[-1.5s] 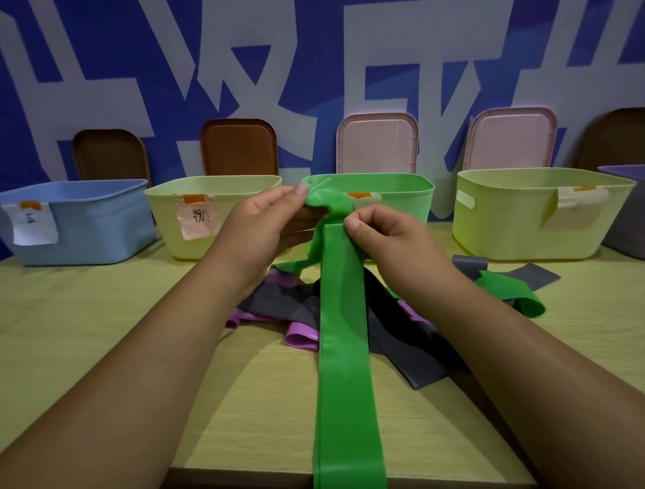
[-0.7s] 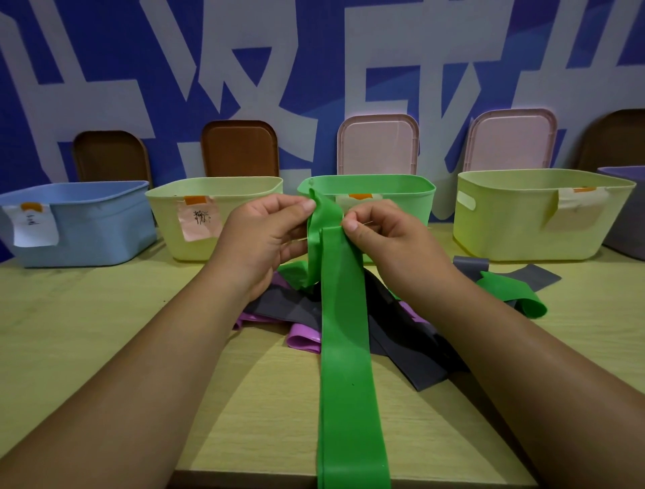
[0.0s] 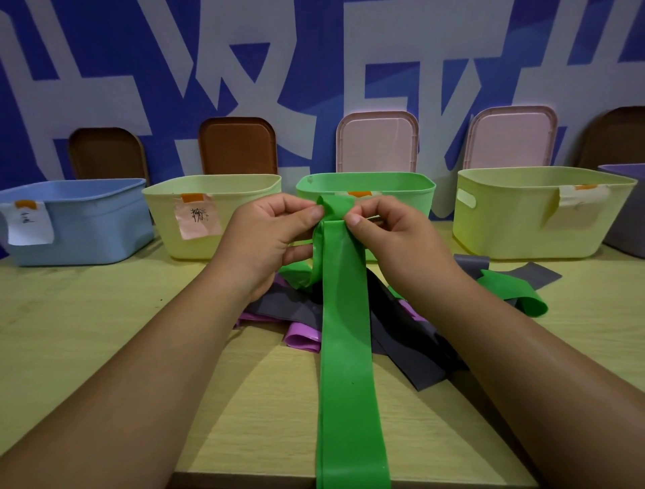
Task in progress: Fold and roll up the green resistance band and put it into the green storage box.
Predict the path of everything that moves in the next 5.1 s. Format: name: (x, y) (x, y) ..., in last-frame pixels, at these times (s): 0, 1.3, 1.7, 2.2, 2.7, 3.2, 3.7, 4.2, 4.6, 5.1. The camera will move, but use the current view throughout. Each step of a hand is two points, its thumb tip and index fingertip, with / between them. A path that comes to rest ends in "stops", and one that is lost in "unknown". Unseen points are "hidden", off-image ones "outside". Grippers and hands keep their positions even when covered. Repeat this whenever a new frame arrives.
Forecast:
stack of green resistance bands: (349, 361) (358, 353) (499, 279) outside (578, 364) (506, 420) hidden (531, 366) (499, 417) (464, 361)
green resistance band: (310, 262) (310, 234) (290, 265) (184, 238) outside (330, 318) (376, 270) (414, 449) hidden hidden
left hand: (318, 214)/(318, 212) (335, 212)/(332, 209) outside/(352, 43) outside outside outside unknown
right hand: (352, 215)/(347, 222) (380, 176)/(372, 186) outside unknown

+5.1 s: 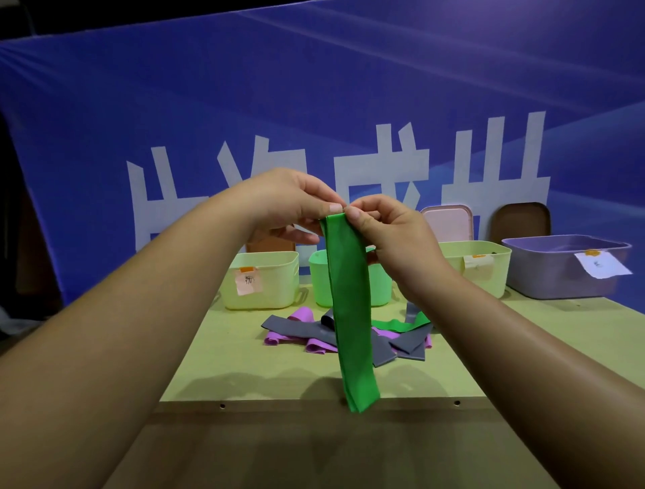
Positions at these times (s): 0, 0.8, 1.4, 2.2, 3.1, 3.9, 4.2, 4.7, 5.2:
stack of green resistance bands: (353, 311) (357, 324) (338, 297) (345, 277) (449, 340) (455, 359) stops
green resistance band: (405, 324) (405, 324) (405, 324) (405, 324) (405, 324) (439, 300) (433, 290) (420, 284) (415, 280)
left hand: (337, 211)/(343, 210) (343, 225)/(346, 219) (326, 201)/(333, 192) (334, 206)/(334, 205) (436, 268)/(436, 269) (436, 321)/(432, 306) (418, 287)/(420, 292) (420, 272)/(424, 275) (413, 272)/(415, 274)
right hand: (352, 209)/(348, 214) (342, 217)/(354, 223) (339, 219)/(328, 225) (347, 222)/(328, 238) (440, 265)/(430, 272) (459, 277)/(451, 280) (458, 279)/(449, 278) (444, 285)/(434, 283) (447, 280)/(437, 285)

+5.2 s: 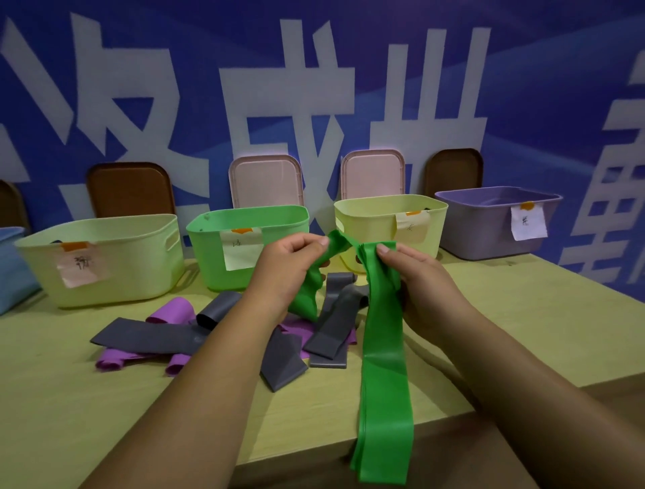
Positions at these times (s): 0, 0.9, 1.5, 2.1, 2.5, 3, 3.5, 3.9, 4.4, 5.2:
stack of green resistance bands: (384, 361) (387, 404) (215, 463) (223, 422) (243, 402) (243, 414) (239, 417) (238, 421) (230, 445) (218, 460)
green resistance band: (314, 274) (247, 313) outside (24, 468) (98, 439) (115, 445) (114, 453) (113, 466) outside outside
left hand: (331, 241)/(335, 243) (191, 277)/(194, 249) (124, 199)/(141, 181) (124, 221)/(143, 189) (150, 216)/(148, 186) (139, 218)/(141, 193) (128, 219)/(125, 195) (131, 216)/(125, 197) (157, 233)/(180, 205) (174, 268)/(193, 273)
right hand: (378, 249)/(364, 256) (335, 260)/(337, 273) (212, 224)/(185, 239) (182, 241)/(163, 261) (195, 231)/(180, 253) (189, 243)/(171, 262) (184, 255)/(167, 272) (180, 262)/(170, 284) (179, 274)/(153, 271) (168, 296)/(154, 311)

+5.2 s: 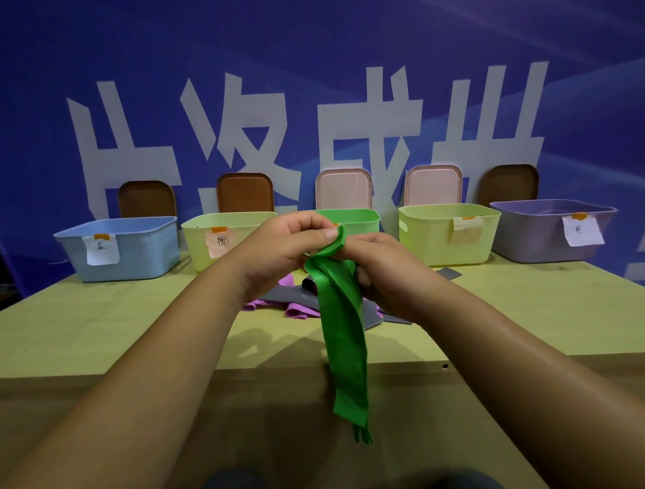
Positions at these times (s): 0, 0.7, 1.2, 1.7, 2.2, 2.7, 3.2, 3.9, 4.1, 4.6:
stack of green resistance bands: (349, 338) (341, 322) (348, 322) (419, 327) (385, 343) (379, 340) (352, 306) (367, 272) (361, 299) (345, 288)
green resistance band: (337, 328) (301, 320) (321, 300) (285, 299) (276, 311) (291, 336) (314, 300) (308, 240) (318, 261) hidden
left hand: (331, 232)/(336, 237) (308, 213)/(312, 220) (306, 223)/(311, 227) (333, 242)/(289, 290) (287, 258)/(256, 282) (298, 187)/(307, 224) (299, 198)/(306, 199) (311, 123)/(321, 121) (315, 121)/(326, 121) (332, 149)/(342, 146)
right hand: (326, 247)/(314, 257) (336, 240)/(321, 235) (342, 232)/(335, 240) (348, 248)/(339, 255) (335, 253)/(330, 263) (347, 211)/(328, 223) (343, 205)/(326, 213) (353, 171)/(339, 179) (341, 166)/(334, 164) (338, 174)/(333, 169)

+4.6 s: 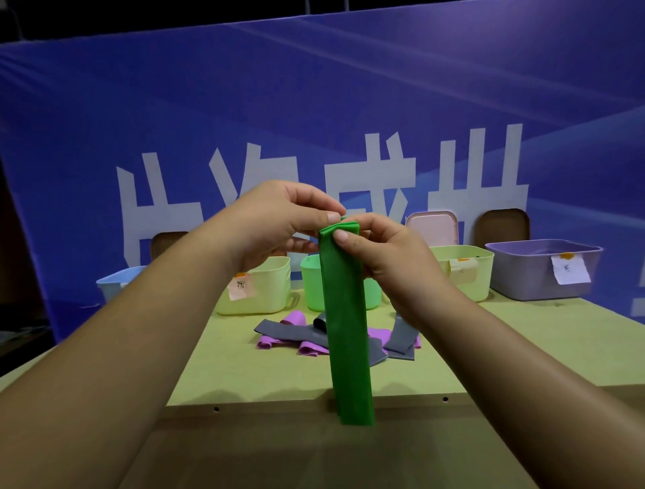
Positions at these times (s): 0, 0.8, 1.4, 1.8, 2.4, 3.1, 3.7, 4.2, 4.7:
stack of green resistance bands: (348, 325) (341, 334) (347, 333) (340, 331) (336, 329) (356, 339) (333, 336) (332, 361) (335, 360)
left hand: (334, 219)/(342, 216) (327, 229)/(338, 229) (316, 236)/(326, 226) (308, 237)/(320, 229) (318, 246)/(319, 220) (327, 251)/(332, 241) (313, 254)/(317, 249) (319, 281)/(323, 275) (322, 287)/(323, 284)
right hand: (340, 236)/(336, 231) (336, 244)/(334, 248) (339, 244)/(339, 241) (339, 242)/(338, 241) (336, 235)/(338, 243) (342, 257)/(340, 252) (331, 326)/(320, 325) (333, 290)/(332, 296) (330, 291)/(330, 291)

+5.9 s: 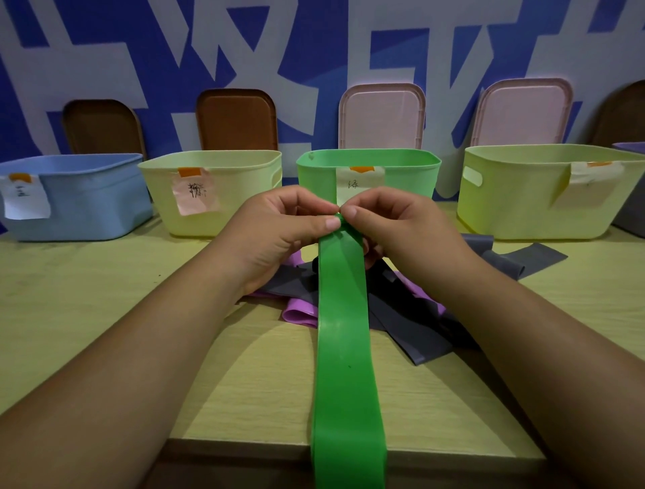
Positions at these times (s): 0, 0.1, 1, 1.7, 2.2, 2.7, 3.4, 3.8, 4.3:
stack of green resistance bands: (345, 353) (345, 353) (346, 348) (346, 351) (350, 353) (347, 355) (346, 349) (346, 336) (340, 307)
right hand: (351, 213)/(346, 219) (351, 215)/(346, 219) (353, 221)/(348, 214) (353, 221)/(347, 215) (350, 236)/(354, 226) (351, 236)/(350, 225) (345, 233)/(347, 219) (349, 217)/(344, 212) (345, 227)/(344, 208)

